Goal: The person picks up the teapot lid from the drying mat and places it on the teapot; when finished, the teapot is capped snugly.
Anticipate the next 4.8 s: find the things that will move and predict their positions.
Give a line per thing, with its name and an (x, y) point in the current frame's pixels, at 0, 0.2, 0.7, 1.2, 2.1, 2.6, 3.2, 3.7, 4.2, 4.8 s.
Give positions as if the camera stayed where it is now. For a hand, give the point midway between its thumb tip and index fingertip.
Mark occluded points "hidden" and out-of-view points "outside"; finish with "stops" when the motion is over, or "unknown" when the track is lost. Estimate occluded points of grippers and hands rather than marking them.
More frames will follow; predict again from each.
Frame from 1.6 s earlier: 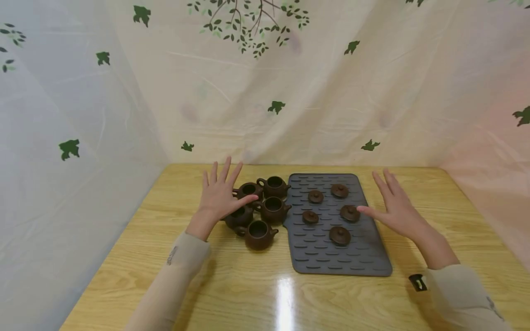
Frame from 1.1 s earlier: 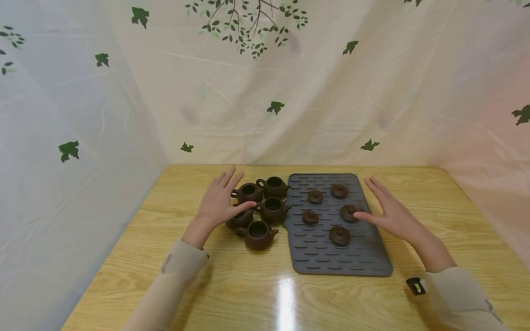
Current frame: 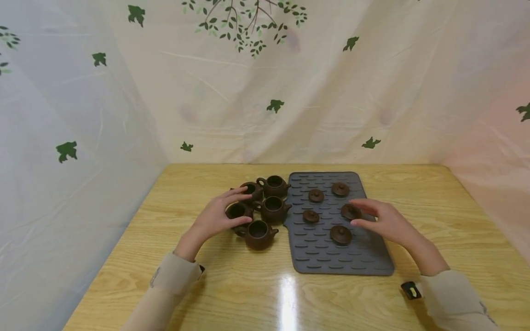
brown clay teapot lid: (340, 234) (340, 234) (340, 234) (340, 234) (340, 234) (338, 233) (332, 230) (323, 228) (311, 226) (297, 225)
left hand: (252, 207) (252, 211) (251, 220) (251, 227) (248, 230) (248, 230) unknown
right hand: (351, 211) (352, 210) (349, 218) (345, 226) (342, 230) (340, 228) (333, 225) (325, 223) (312, 222) (297, 221)

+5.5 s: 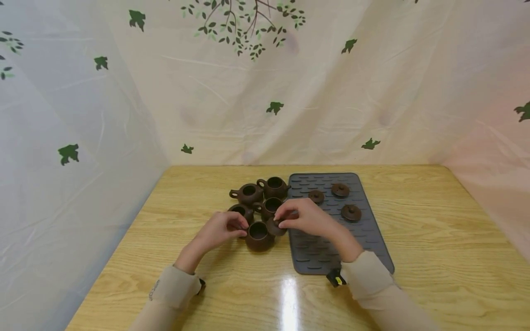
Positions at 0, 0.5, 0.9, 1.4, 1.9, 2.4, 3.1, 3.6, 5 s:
brown clay teapot lid: (276, 226) (263, 229) (260, 230) stops
left hand: (248, 232) (248, 232) (249, 231) (244, 227) (235, 218) (229, 212) stops
right hand: (277, 223) (264, 225) (260, 226) (259, 227) (265, 220) (282, 214) (305, 208) (311, 209) (310, 211)

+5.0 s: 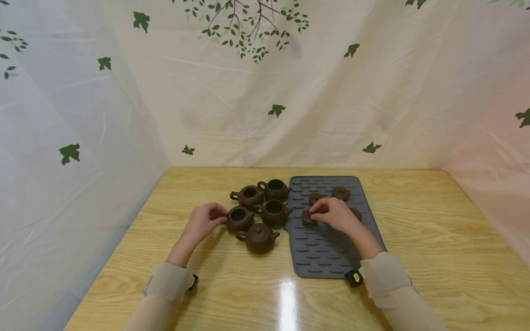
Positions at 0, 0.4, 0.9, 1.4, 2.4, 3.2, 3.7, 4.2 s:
brown clay teapot lid: (310, 217) (307, 213) (301, 209) (290, 205) (254, 206) (238, 215) stops
right hand: (311, 214) (308, 211) (303, 207) (293, 204) (256, 205) (238, 212) stops

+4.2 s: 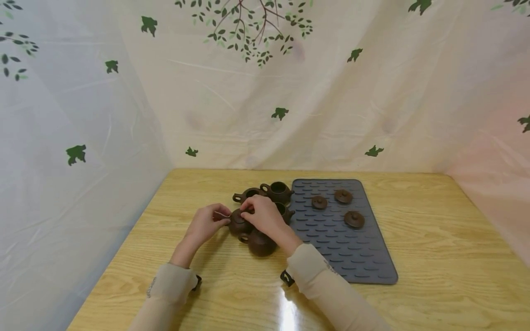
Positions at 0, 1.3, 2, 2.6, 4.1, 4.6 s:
left hand: (231, 217) (254, 206) (265, 207) (269, 209) stops
right hand: (242, 213) (274, 196) (297, 193) (321, 196) (353, 216) (351, 217)

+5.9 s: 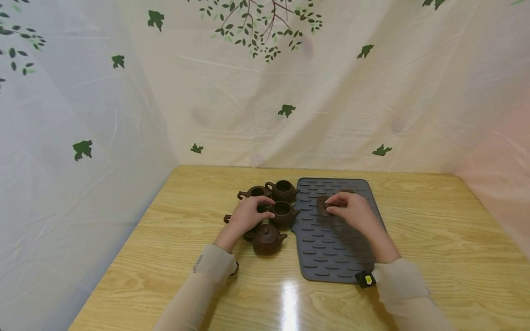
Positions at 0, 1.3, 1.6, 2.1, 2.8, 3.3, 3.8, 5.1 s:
brown clay teapot lid: (326, 206) (284, 205) stops
brown clay teapot lid: (326, 201) (326, 201) (326, 201) (326, 201) (326, 201) (326, 201) (326, 201) (311, 190)
left hand: (276, 209) (276, 208) (276, 208) (276, 208) (264, 194) (258, 192) stops
right hand: (327, 206) (284, 202) (282, 204) (282, 205) (283, 204) (305, 193) (323, 192) (312, 189)

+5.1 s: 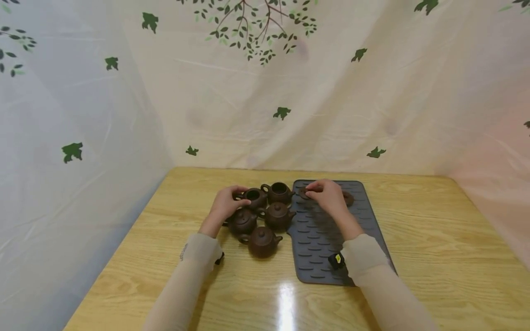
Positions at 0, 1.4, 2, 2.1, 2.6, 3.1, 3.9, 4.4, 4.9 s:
brown clay teapot lid: (306, 192) (260, 188) (252, 195) (252, 195) (252, 196) (254, 195) hidden hidden hidden
left hand: (250, 195) (251, 195) (250, 195) (250, 195) (250, 195) (251, 193) (267, 188) stops
right hand: (307, 190) (261, 186) (253, 192) (252, 192) (253, 193) (264, 187) (322, 183) (345, 191) (347, 196)

